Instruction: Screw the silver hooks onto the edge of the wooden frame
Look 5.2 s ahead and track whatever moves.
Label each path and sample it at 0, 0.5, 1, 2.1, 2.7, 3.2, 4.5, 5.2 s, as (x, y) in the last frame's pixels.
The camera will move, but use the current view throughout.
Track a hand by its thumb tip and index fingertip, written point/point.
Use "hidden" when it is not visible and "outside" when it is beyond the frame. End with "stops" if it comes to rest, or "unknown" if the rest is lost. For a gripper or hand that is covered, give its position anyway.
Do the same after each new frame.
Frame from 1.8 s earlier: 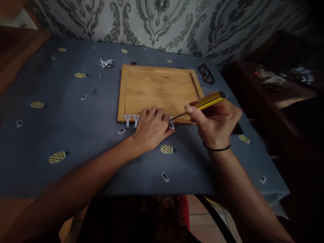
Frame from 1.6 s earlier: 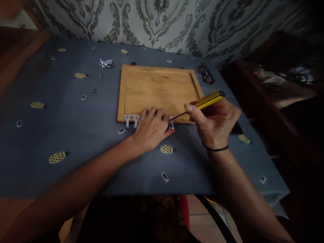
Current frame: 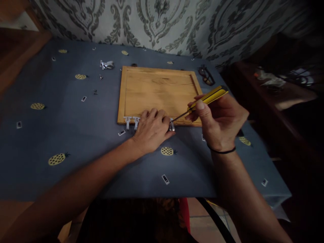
yellow and black screwdriver: (201, 103) (200, 103) (199, 105) (196, 108) (206, 104) (201, 104) (196, 108) (203, 104)
right hand: (194, 101)/(194, 102) (193, 101)/(193, 101) (184, 107)/(195, 107) (179, 109)/(191, 111) (200, 99)/(199, 104) (194, 101)/(193, 105) (180, 109)/(185, 109) (192, 102)/(192, 105)

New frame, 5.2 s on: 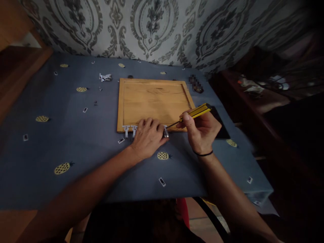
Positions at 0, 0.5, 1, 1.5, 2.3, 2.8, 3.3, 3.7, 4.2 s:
right hand: (181, 114)/(182, 115) (178, 117)/(177, 117) (177, 118)/(175, 117) (179, 120)/(177, 120) (184, 117)/(181, 119) (182, 117)/(180, 118) (181, 120)/(178, 120) (171, 125)/(177, 122) (176, 124)/(177, 126)

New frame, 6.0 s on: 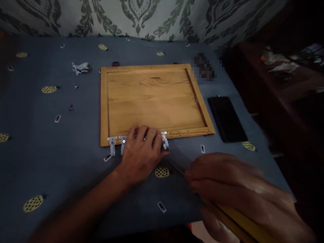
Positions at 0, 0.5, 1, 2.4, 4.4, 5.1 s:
yellow and black screwdriver: hidden (226, 227) hidden (165, 96) stops
left hand: (168, 149)/(160, 131) (168, 147)/(160, 133) (165, 140)/(159, 123) (75, 89)/(67, 81) (80, 66)/(76, 59) unknown

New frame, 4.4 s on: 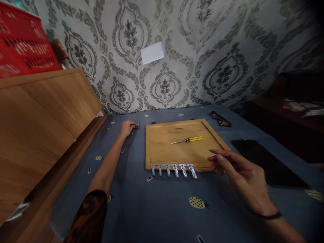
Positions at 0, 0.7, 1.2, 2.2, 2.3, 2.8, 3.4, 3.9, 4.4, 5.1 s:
right hand: (215, 154)/(209, 152) (212, 154)/(208, 153) (212, 155)/(208, 153) (210, 156)/(206, 153) (211, 156)/(206, 154) (211, 156)/(206, 154) (210, 158)/(204, 155) stops

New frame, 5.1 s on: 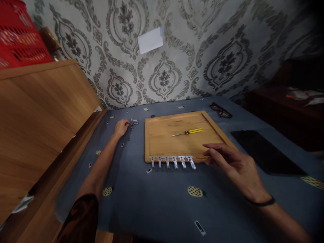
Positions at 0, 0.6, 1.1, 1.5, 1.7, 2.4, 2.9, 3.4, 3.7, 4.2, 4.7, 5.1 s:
silver metal hook: (133, 126) (135, 129) (151, 176) (153, 188) (155, 186) stops
right hand: (208, 149)/(202, 147) (203, 153)/(198, 150) (164, 185)/(157, 174) (161, 190)/(161, 193) stops

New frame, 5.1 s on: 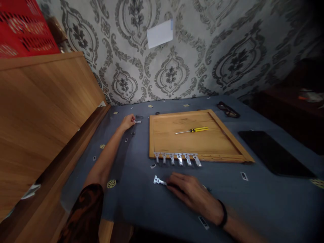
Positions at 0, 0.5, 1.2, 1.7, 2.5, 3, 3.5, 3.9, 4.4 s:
silver metal hook: (159, 181) (160, 181) (159, 181) (159, 181) (160, 182) (160, 181) (176, 180) (218, 173) (218, 174)
left hand: (137, 121)/(136, 119) (136, 119)/(134, 117) (133, 126)/(131, 123) (128, 132)/(132, 131) (130, 139)/(137, 141) unknown
right hand: (168, 184)/(167, 189) (168, 184)/(167, 189) (167, 185)/(166, 188) (167, 184)/(166, 188) (166, 184)/(166, 189) (167, 186)/(166, 189) (180, 192)/(180, 195) (218, 184)/(221, 186) (217, 182)/(220, 185)

